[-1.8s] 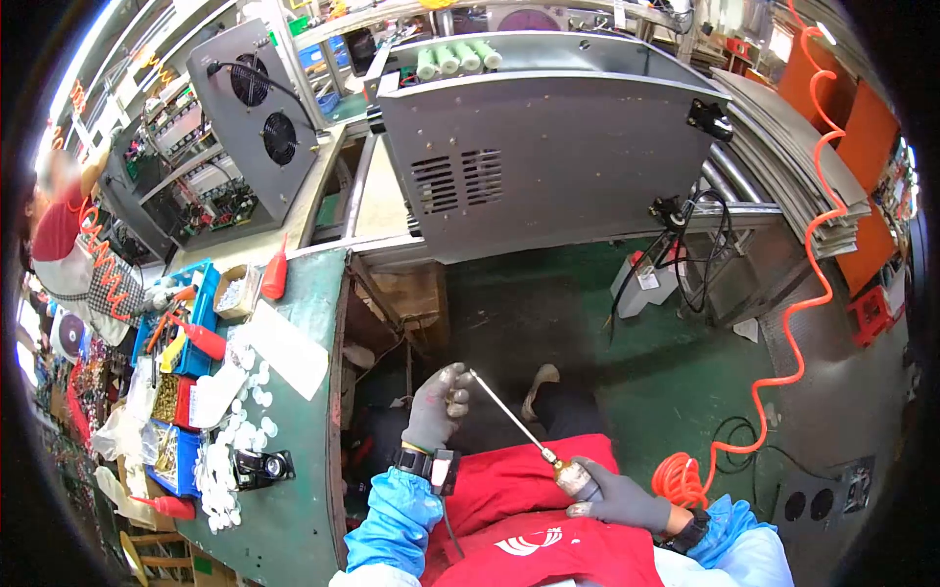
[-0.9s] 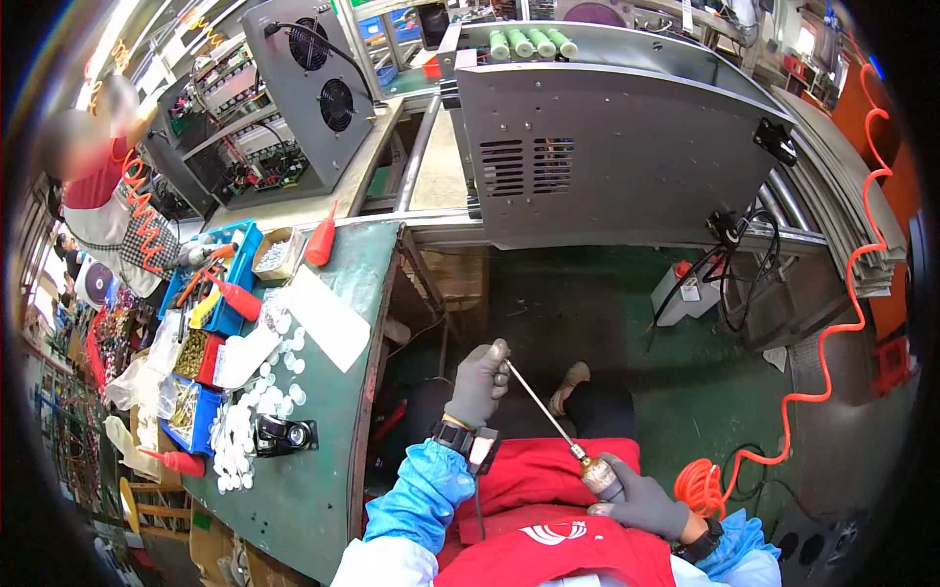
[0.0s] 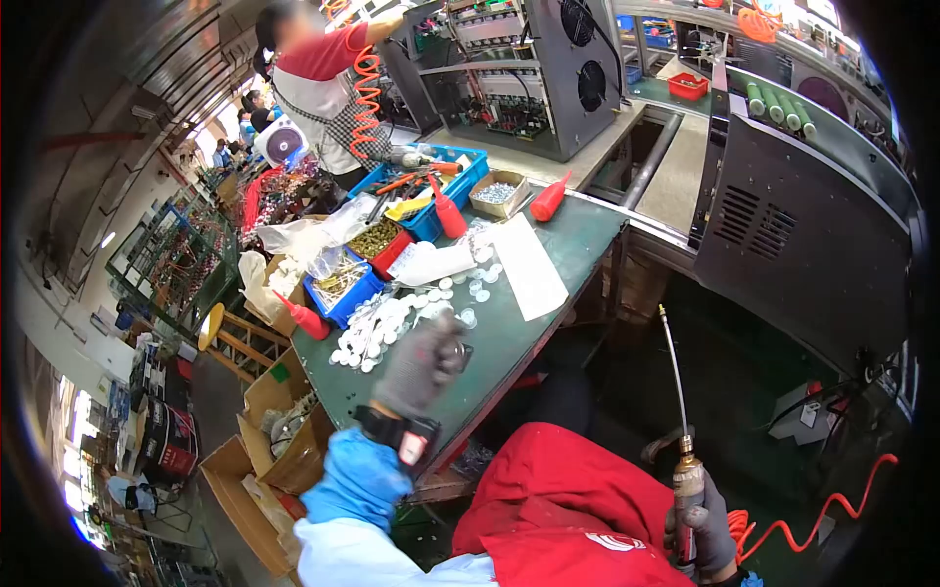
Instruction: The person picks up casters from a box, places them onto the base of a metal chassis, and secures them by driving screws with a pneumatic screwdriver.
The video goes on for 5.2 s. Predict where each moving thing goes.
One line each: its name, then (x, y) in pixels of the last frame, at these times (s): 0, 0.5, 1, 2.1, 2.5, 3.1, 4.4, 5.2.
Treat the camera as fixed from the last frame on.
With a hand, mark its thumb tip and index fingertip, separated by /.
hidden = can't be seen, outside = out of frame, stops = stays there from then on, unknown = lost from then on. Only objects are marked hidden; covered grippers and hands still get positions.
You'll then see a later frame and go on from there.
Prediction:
pneumatic screwdriver: (687, 481) (677, 505) (699, 495) (718, 429) (709, 409) (701, 400) (670, 495) (678, 500)
black swivel caster: (458, 357) (445, 350) (617, 256) (717, 284) stops
small brass screw: (661, 310) (673, 345) (710, 324) (746, 278) hidden hidden hidden hidden
left hand: (445, 314)/(461, 334) (434, 331)/(429, 313) (608, 267)/(598, 282) (717, 289)/(712, 304) (721, 276)/(721, 290) (719, 276)/(717, 293) (672, 326)/(676, 346) (688, 344)/(677, 357)
right hand: (690, 511)/(683, 475) (671, 531)/(673, 496) (686, 522)/(698, 480) (702, 449)/(717, 420) (692, 422)/(710, 402) (682, 411)/(702, 395) (647, 519)/(681, 487) (651, 526)/(693, 492)

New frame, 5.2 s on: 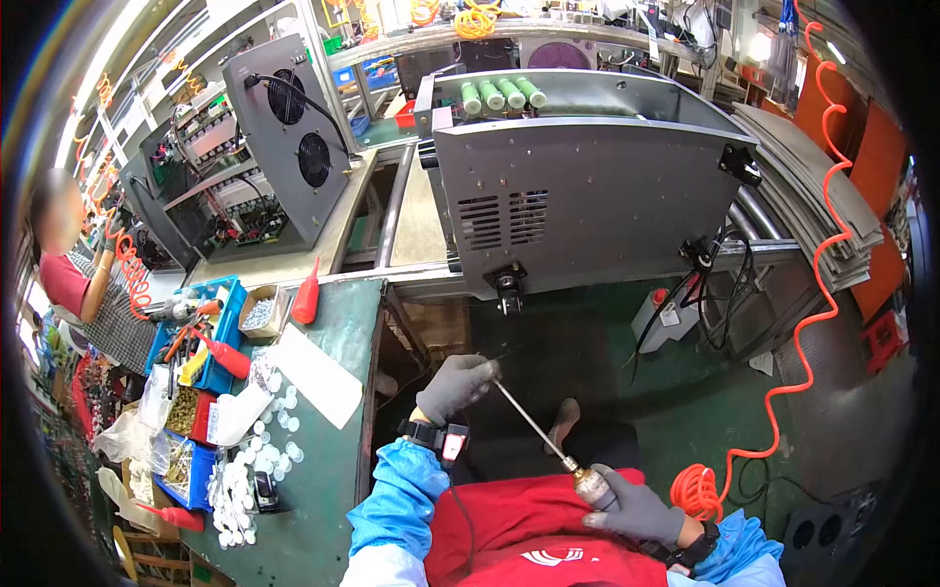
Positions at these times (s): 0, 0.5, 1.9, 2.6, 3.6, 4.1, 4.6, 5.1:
pneumatic screwdriver: (590, 486) (552, 455) (495, 415) (518, 452) (566, 500) (566, 472) (557, 414) (550, 414)
left hand: (498, 363)/(496, 378) (454, 341)/(471, 333) (492, 406)/(504, 423) (465, 405)/(479, 401) (467, 372)/(483, 381) (474, 338)/(496, 334) (560, 409)/(564, 427) (548, 406)/(556, 421)
right hand: (584, 523)/(600, 468) (555, 484)/(549, 449) (485, 435)/(495, 406) (504, 485)/(517, 441) (565, 542)/(579, 490) (564, 505)/(563, 463) (546, 439)/(556, 405) (535, 438)/(553, 403)

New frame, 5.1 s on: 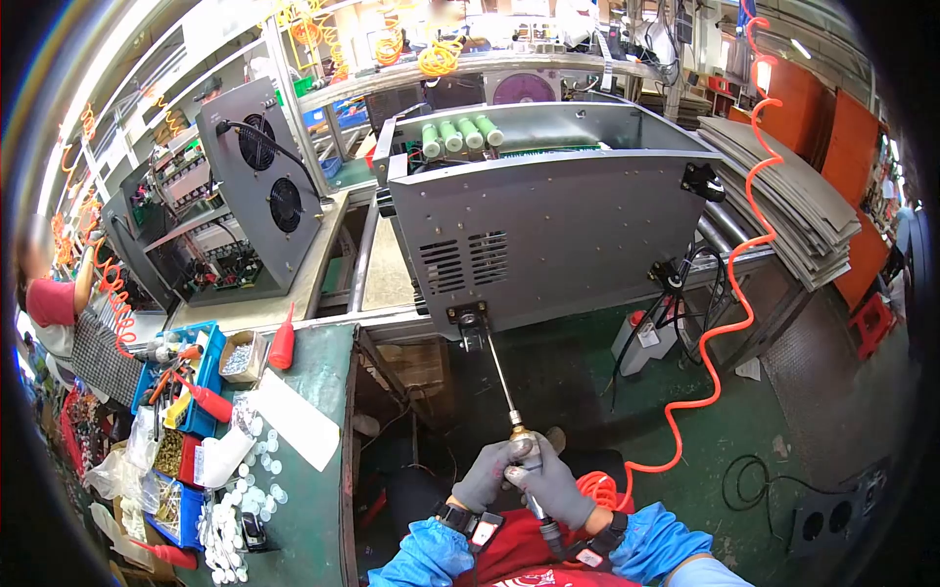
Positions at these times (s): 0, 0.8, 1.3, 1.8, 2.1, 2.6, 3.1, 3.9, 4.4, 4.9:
pneumatic screwdriver: (524, 448) (516, 444) (515, 435) (509, 430) (506, 426) (487, 422) (500, 419) (529, 439) (558, 424) (552, 426)
left hand: (522, 440)/(532, 455) (514, 437)/(525, 453) (520, 429)/(528, 448) (513, 423)/(521, 445) (507, 413)/(514, 441) (399, 328)/(412, 338) (406, 284)/(409, 280) (425, 313)/(429, 305) (420, 317)/(429, 305) (423, 319)/(428, 313)
right hand: (511, 472)/(527, 437) (503, 467)/(516, 437) (509, 457)/(510, 439) (506, 450)/(502, 440) (503, 445)/(500, 436) (477, 436)/(482, 421) (491, 444)/(498, 422) (518, 467)/(527, 441) (555, 457)/(555, 432) (553, 454)/(547, 439)

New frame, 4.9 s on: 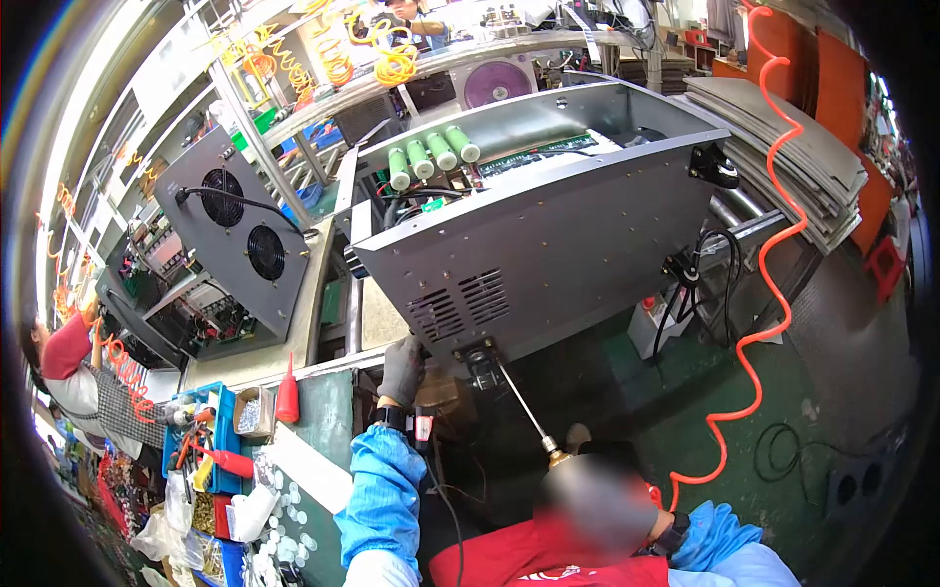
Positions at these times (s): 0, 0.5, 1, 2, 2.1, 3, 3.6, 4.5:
pneumatic screwdriver: (561, 464) (546, 477) (563, 479) (538, 531) (528, 517) (510, 500) (501, 496) (496, 495)
left hand: (419, 356)/(424, 350) (418, 350)/(422, 338) (464, 422)/(478, 426) (432, 461)/(455, 463) (473, 478)/(496, 485) (505, 487)/(520, 500) (494, 481)/(508, 494) (491, 480)/(503, 490)
right hand: (563, 497)/(558, 475) (536, 508)/(539, 477) (554, 508)/(559, 474) (532, 563)/(539, 514) (517, 548)/(531, 504) (495, 524)/(505, 491) (485, 516)/(494, 486) (476, 517)/(489, 484)

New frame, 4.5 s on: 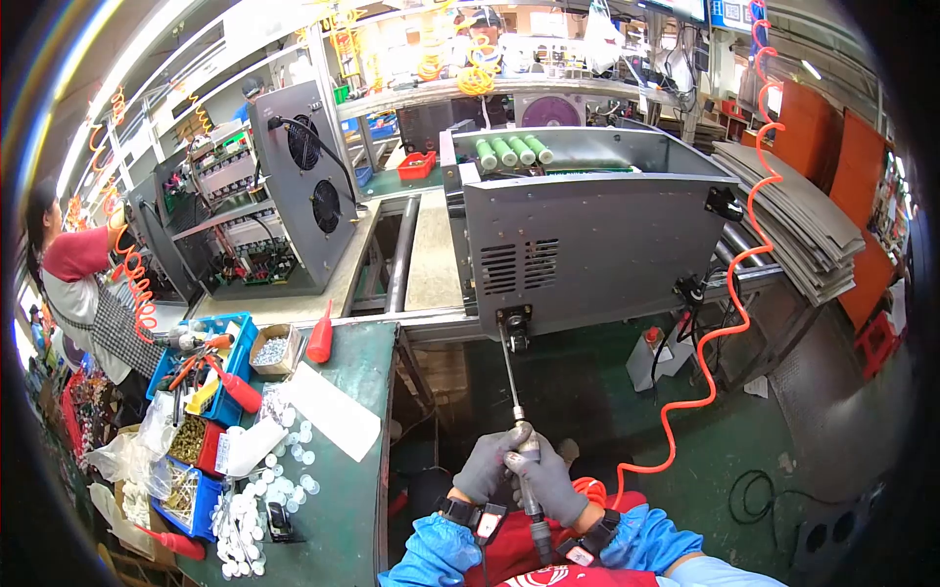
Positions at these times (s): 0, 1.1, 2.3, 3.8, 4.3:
pneumatic screwdriver: (526, 443) (594, 524) (598, 516) (562, 430) (556, 430)
left hand: (523, 429)/(531, 443) (480, 416)/(496, 413) (508, 397)/(507, 407) (564, 427)/(569, 443) (557, 425)/(559, 442)
right hand: (509, 458)/(519, 434) (592, 556)/(589, 512) (596, 548)/(598, 503) (554, 451)/(556, 428) (546, 448)/(552, 425)

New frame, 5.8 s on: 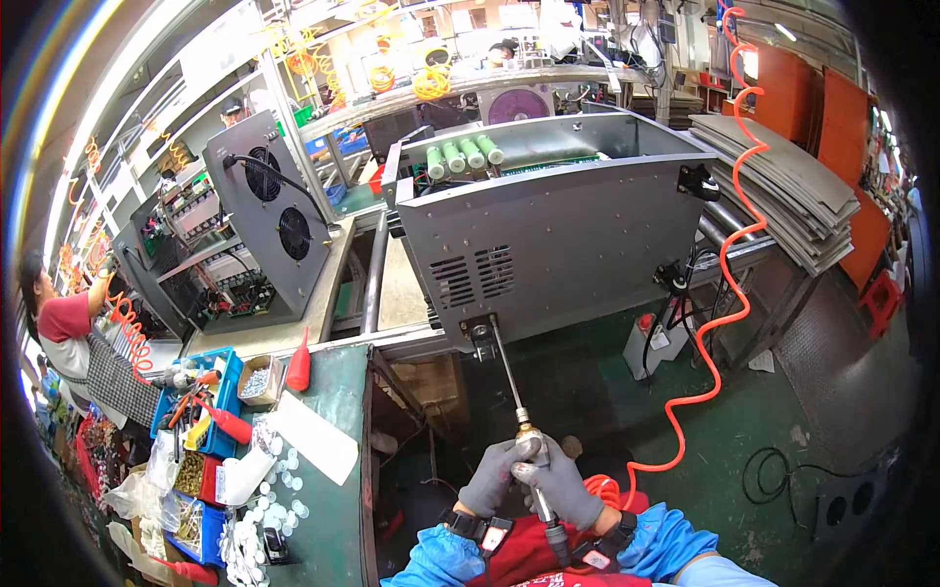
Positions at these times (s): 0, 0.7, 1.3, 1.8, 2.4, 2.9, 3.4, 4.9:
pneumatic screwdriver: (530, 443) (528, 443) (525, 437) (525, 454) (507, 449) (501, 447) (499, 446) (501, 455)
left hand: (532, 440)/(542, 454) (531, 442)/(541, 457) (520, 437)/(530, 449) (520, 453)/(531, 467) (499, 449)/(511, 466) (495, 446)/(510, 460) (491, 445)/(505, 458) (493, 455)/(506, 470)
right hand: (516, 470)/(529, 440) (520, 463)/(519, 455) (524, 456)/(516, 453) (519, 477)/(517, 459) (498, 470)/(498, 452) (499, 467)/(494, 460) (493, 466)/(490, 458) (490, 474)/(491, 462)

